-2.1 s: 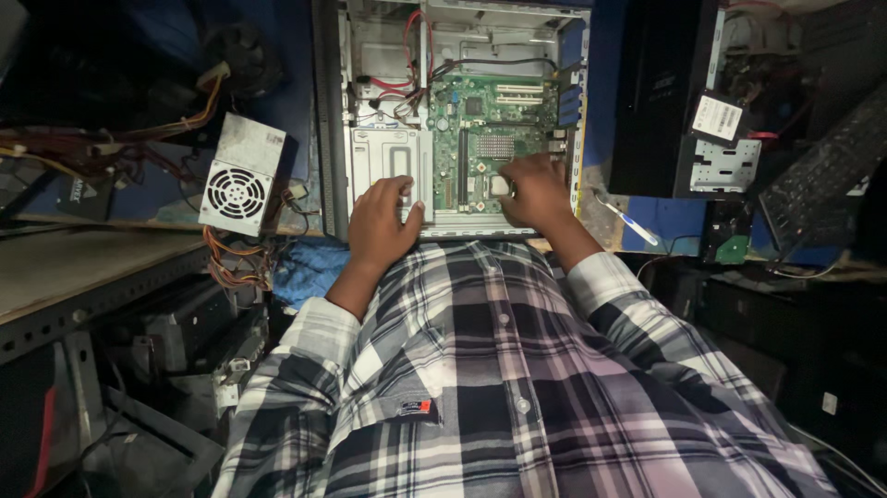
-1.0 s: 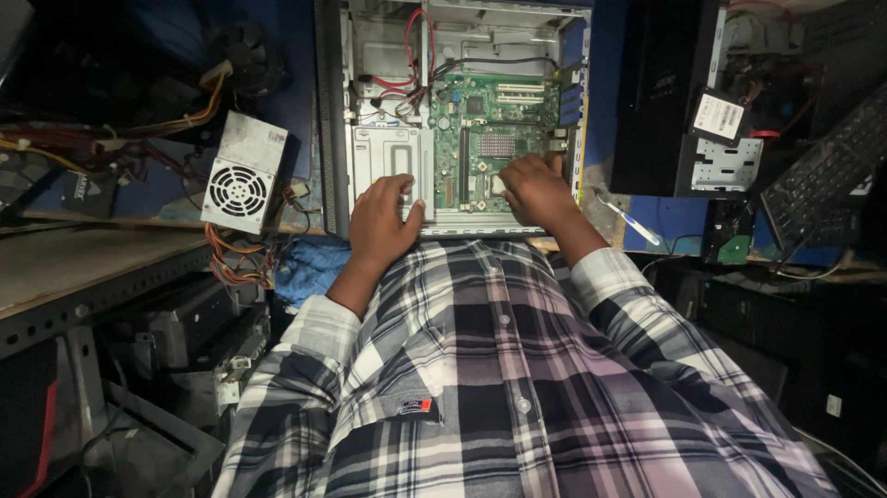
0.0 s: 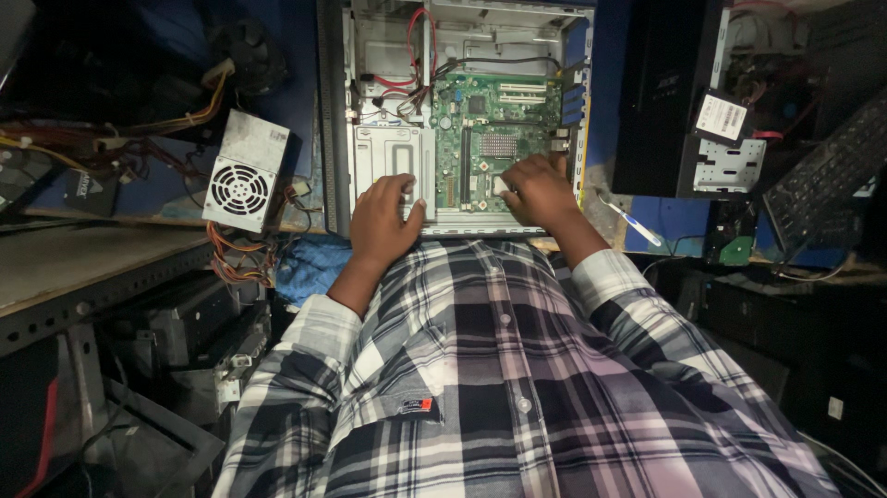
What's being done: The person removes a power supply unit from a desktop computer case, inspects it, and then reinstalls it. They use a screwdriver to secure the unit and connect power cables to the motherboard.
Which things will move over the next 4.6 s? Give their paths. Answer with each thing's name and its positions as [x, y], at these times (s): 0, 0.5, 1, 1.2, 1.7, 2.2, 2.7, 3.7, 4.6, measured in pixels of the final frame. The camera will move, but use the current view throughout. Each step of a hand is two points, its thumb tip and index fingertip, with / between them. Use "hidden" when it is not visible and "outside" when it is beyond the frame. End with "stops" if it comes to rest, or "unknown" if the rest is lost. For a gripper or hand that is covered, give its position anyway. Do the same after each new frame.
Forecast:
left hand: [419, 202]/[412, 179] [419, 202]/[411, 180] [418, 201]/[410, 179] [419, 201]/[410, 179] [417, 201]/[410, 179] [456, 187]/[458, 160] [465, 180]/[467, 171] [463, 172]/[469, 154] [447, 173]/[452, 165]
right hand: [506, 199]/[507, 181] [502, 197]/[499, 182] [526, 187]/[532, 164] [511, 195]/[517, 171] [492, 194]/[499, 169] [519, 191]/[520, 184] [520, 187]/[518, 178] [518, 198]/[512, 190] [516, 199]/[512, 192]

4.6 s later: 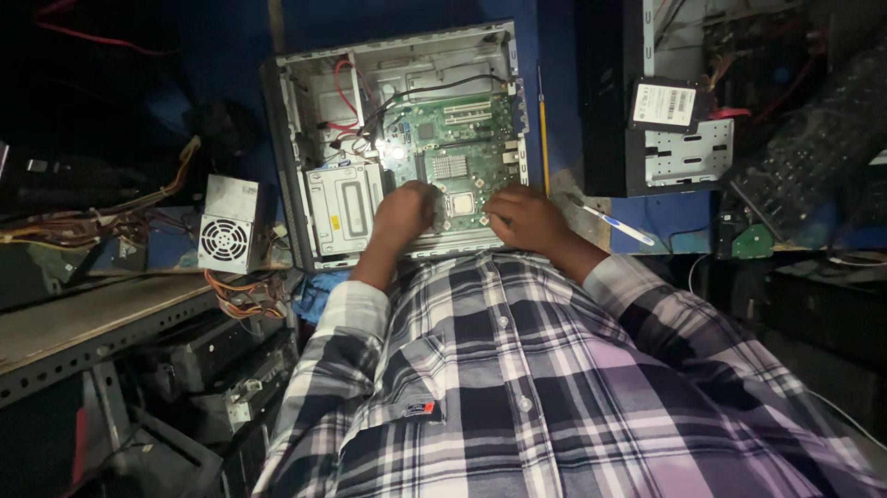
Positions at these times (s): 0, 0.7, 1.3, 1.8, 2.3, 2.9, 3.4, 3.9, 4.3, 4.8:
left hand: [428, 203]/[433, 195] [458, 190]/[455, 190] [463, 186]/[449, 198] [463, 180]/[450, 190] [452, 189]/[448, 186] [428, 222]/[427, 203] [424, 222]/[424, 205] [408, 198]/[403, 184] [385, 195]/[376, 175] [417, 212]/[414, 196]
right hand: [492, 217]/[487, 211] [493, 214]/[486, 208] [491, 213]/[487, 206] [488, 212]/[486, 198] [488, 214]/[477, 185] [493, 223]/[479, 193] [485, 211]/[487, 203] [487, 186]/[480, 176] [493, 190]/[494, 173] [498, 185]/[495, 176]

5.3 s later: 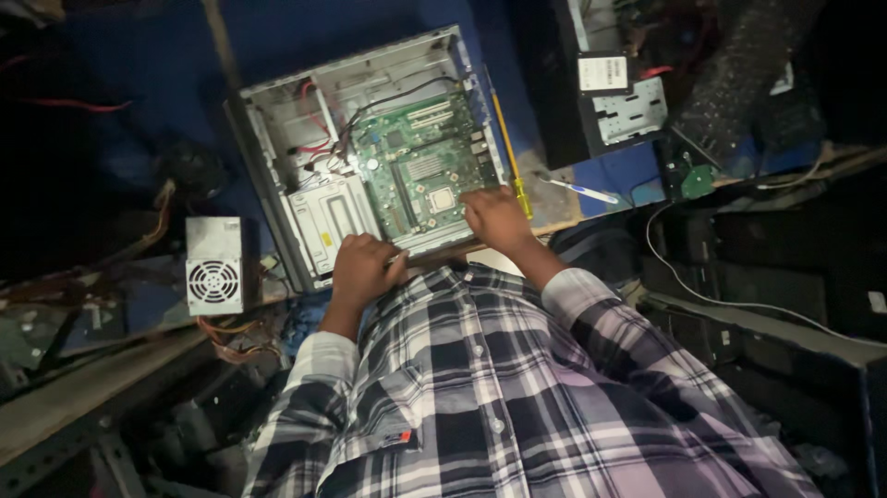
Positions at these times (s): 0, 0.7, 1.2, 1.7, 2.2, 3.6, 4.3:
left hand: [406, 256]/[397, 257] [407, 252]/[395, 256] [406, 247]/[396, 250] [407, 246]/[397, 251] [400, 248]/[397, 240] [322, 246]/[303, 228] [226, 205]/[176, 169]

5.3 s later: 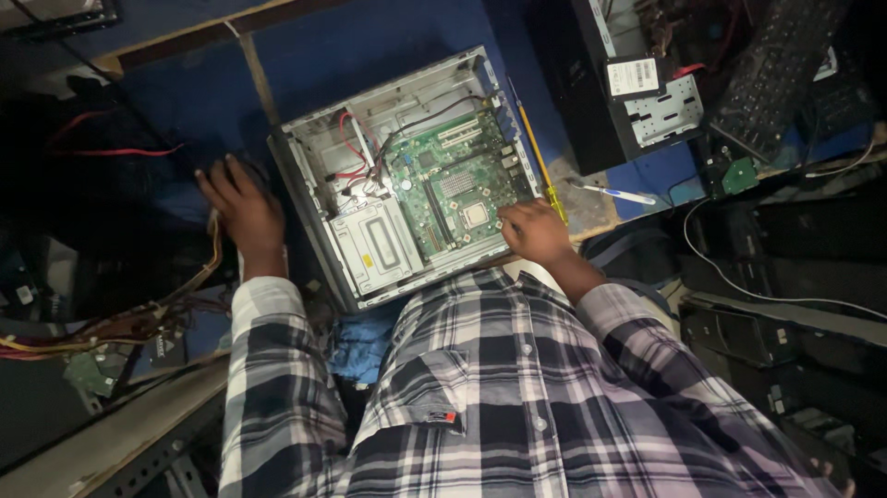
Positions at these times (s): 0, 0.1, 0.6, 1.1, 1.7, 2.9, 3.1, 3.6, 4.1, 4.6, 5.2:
grey power supply unit: [258, 289] [258, 289] [258, 289] [258, 289] [258, 289] [258, 289] [258, 289] [258, 289] [258, 289] [258, 289] [250, 307]
CPU cooler with black fan: [241, 177] [239, 171] [219, 148] [391, 222] [388, 225] [348, 247] [301, 236] [223, 201] [237, 201] [233, 208] [226, 218]
left hand: [264, 190]/[230, 155] [263, 188]/[225, 150] [254, 160]/[170, 145] [366, 229]/[365, 211] [369, 228]/[361, 217] [376, 246]/[319, 228] [336, 233]/[265, 225] [242, 173]/[175, 192] [263, 194]/[222, 199] [277, 196]/[237, 181] [290, 324]/[222, 330]
right hand: [504, 223]/[500, 215] [505, 223]/[500, 213] [502, 223]/[499, 215] [500, 224]/[495, 217] [495, 228]/[490, 218] [496, 251]/[489, 238] [497, 254]/[489, 241] [498, 253]/[491, 241] [498, 250]/[494, 237] [496, 248]/[493, 235] [520, 188]/[538, 166]

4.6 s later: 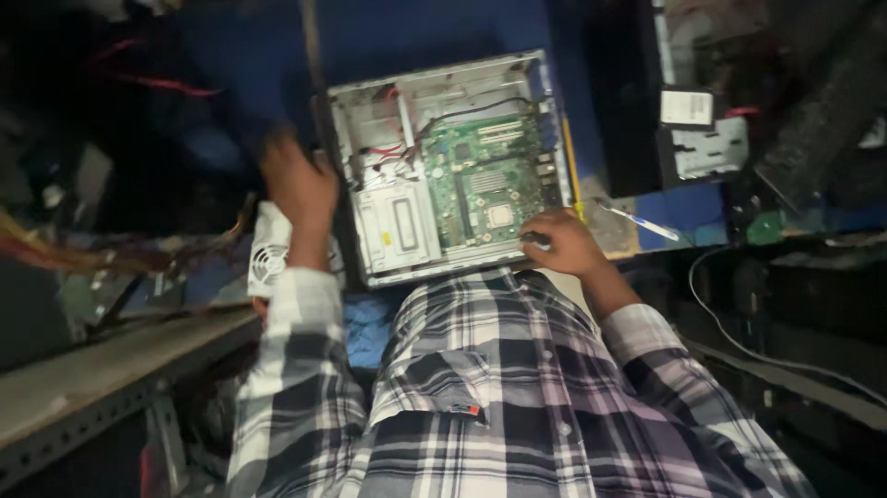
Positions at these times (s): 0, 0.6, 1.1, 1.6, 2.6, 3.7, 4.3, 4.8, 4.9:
grey power supply unit: [273, 253] [272, 254] [283, 270] [321, 282] [436, 256] [419, 263] [419, 263] [419, 255] [419, 255]
left hand: [321, 152]/[287, 128] [304, 281]/[238, 271] [310, 295]/[254, 289] [338, 317]/[274, 303] [414, 303]/[356, 227] [388, 302]/[375, 237] [377, 294]/[381, 236] [385, 296]/[372, 232] [386, 296]/[374, 233]
right hand: [524, 251]/[524, 237] [558, 198]/[580, 180] [552, 192]/[561, 195] [552, 199]/[560, 196] [479, 285]/[484, 220] [469, 308]/[451, 208] [472, 300]/[456, 204] [459, 299]/[457, 213] [459, 295]/[458, 214]

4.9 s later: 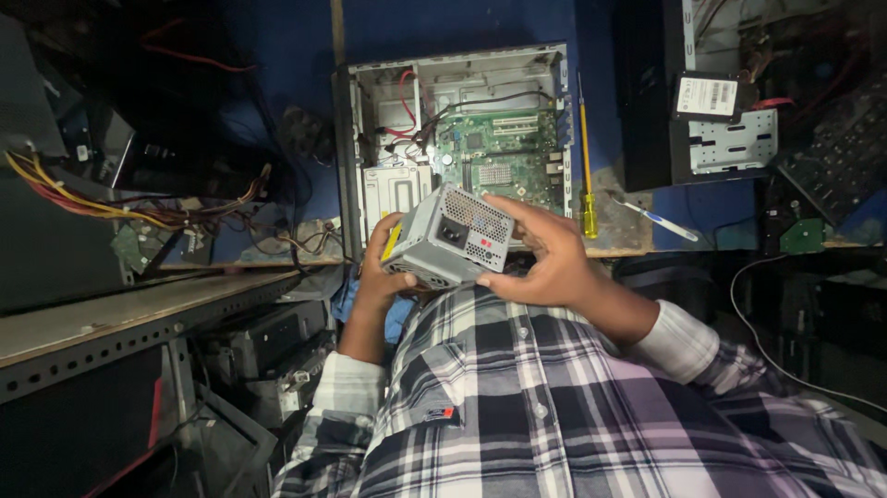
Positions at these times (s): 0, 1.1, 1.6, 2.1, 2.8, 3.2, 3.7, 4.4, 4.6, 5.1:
grey power supply unit: [448, 238] [448, 232] [454, 231] [457, 233] [441, 275] [439, 294] [463, 265] [508, 238] [501, 234] [490, 223]
open desktop computer case: [453, 149] [453, 149] [453, 149] [453, 149] [455, 150] [447, 138] [443, 111] stops
left hand: [413, 279]/[403, 216] [405, 266]/[419, 234] [407, 248]/[431, 256] [408, 248]/[428, 254] [387, 288]/[419, 259] [383, 300]/[425, 272] [418, 273]/[438, 266] [492, 239]/[480, 226] [482, 233]/[457, 236] [471, 222]/[439, 216]
right hand: [486, 280]/[488, 198] [485, 270]/[499, 183] [488, 224]/[497, 178] [492, 216]/[504, 191] [523, 264]/[539, 250] [513, 241]/[530, 230] [510, 209]/[520, 187] [549, 255]/[547, 245] [542, 256]/[547, 244] [552, 236]/[570, 211]

